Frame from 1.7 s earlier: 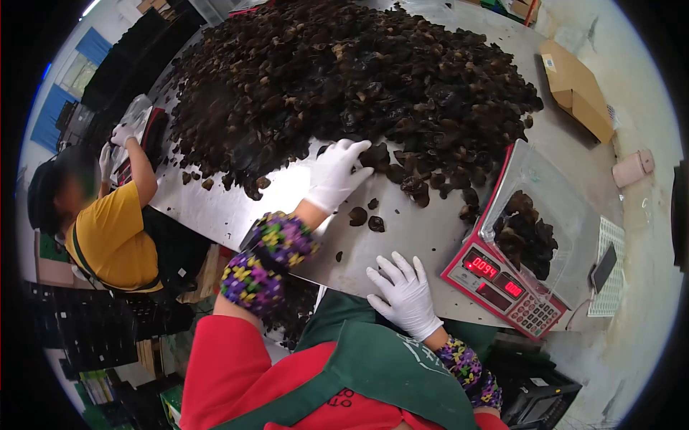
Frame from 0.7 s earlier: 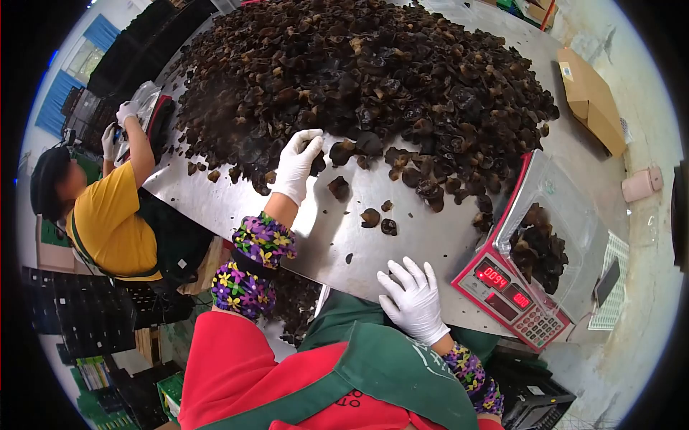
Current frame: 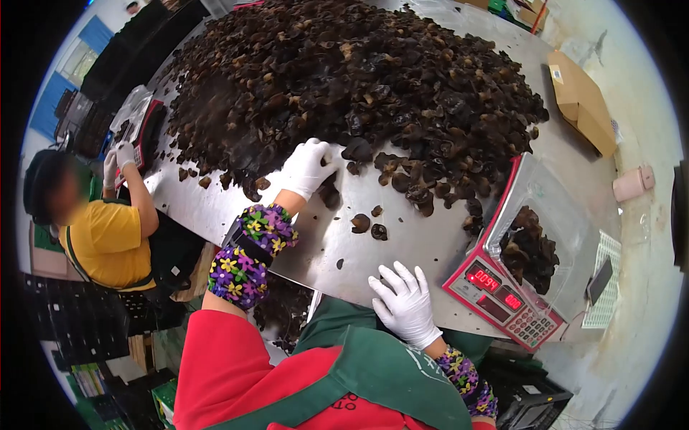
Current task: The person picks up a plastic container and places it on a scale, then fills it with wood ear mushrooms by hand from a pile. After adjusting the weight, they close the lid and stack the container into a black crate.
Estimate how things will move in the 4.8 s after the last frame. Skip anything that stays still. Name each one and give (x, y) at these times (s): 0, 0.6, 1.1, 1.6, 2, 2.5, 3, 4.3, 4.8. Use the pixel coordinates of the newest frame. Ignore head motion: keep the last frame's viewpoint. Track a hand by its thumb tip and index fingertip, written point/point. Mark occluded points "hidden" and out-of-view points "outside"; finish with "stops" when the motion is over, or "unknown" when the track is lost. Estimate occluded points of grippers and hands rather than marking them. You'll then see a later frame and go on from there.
handful of large wood ear mushrooms: (340, 154) (332, 166) (282, 216) (422, 302) (554, 251) hidden hidden hidden hidden
small wood ear mushroom scrap: hidden hidden hidden (458, 303) (530, 287) (586, 268) (594, 273) hidden hidden
handful of wood ear mushrooms: hidden hidden hidden hidden hidden hidden hidden (356, 220) (419, 192)
left hand: (336, 164)/(325, 158) (339, 153)/(341, 153) (287, 207)/(287, 214) (437, 283)/(441, 280) (557, 248)/(563, 236) (472, 208)/(478, 197) (506, 241)/(526, 219) (369, 225)/(372, 213) (421, 196)/(425, 183)

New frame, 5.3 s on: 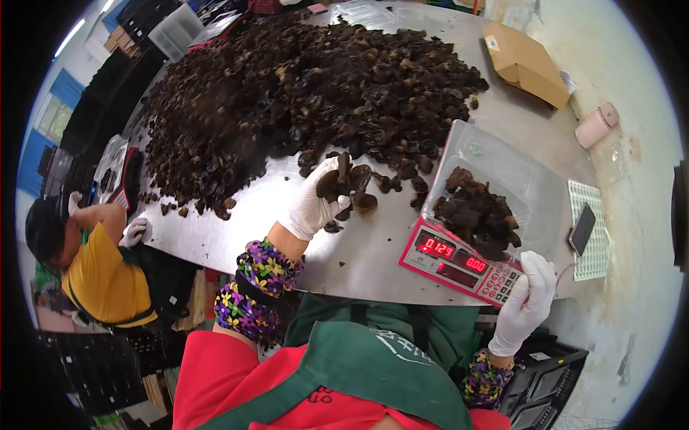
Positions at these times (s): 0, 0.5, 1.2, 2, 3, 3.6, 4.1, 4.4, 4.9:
handful of wood ear mushrooms: (343, 181) (498, 220) (488, 210) (502, 212) hidden hidden hidden hidden hidden
light brown wood ear mushroom: (366, 202) (366, 202) (366, 202) (366, 202) (366, 202) (370, 192) (281, 264) hidden hidden
left hand: (335, 163)/(340, 161) (494, 220)/(513, 202) (478, 195)/(494, 187) (483, 191)/(494, 182) (240, 315)/(236, 305) (363, 203)/(363, 192) (277, 259)/(275, 263) (249, 301)/(244, 284) (332, 220)/(334, 202)
right hand: (524, 274)/(527, 257) (524, 251)/(534, 231) (480, 232)/(490, 222) (517, 224)/(522, 222) (393, 295)/(389, 283) (397, 297)/(395, 290) (363, 286)/(361, 281) stops

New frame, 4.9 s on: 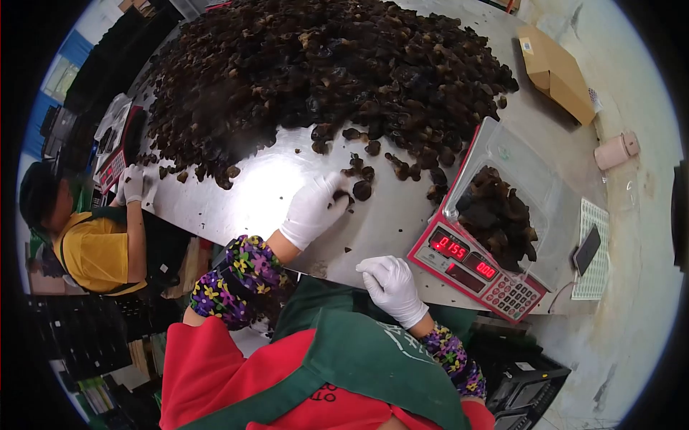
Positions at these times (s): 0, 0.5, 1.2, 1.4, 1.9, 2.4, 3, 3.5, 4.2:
clear plastic clamshell container: (508, 202) (508, 202) (508, 202) (508, 202) (508, 202) (508, 202) (508, 202) (500, 202) (494, 227)
handful of small wood ear mushrooms: (353, 191) (358, 175) (516, 199) (511, 196) (497, 190) hidden hidden hidden hidden
left hand: (343, 202)/(348, 183) (367, 183)/(369, 169) (515, 216)/(539, 194) (514, 238)/(545, 203) (452, 187)/(456, 169) (463, 220)/(469, 207) (468, 195)/(477, 177) (444, 200)/(447, 178) (447, 234)/(448, 220)
right hand: (366, 274)/(363, 269) (364, 274)/(364, 269) (471, 310)/(471, 303) (510, 312)/(511, 305) (542, 294)/(544, 288) (522, 261)/(524, 250) (568, 252)/(565, 237) (583, 200)/(565, 188) (520, 280)/(514, 280)

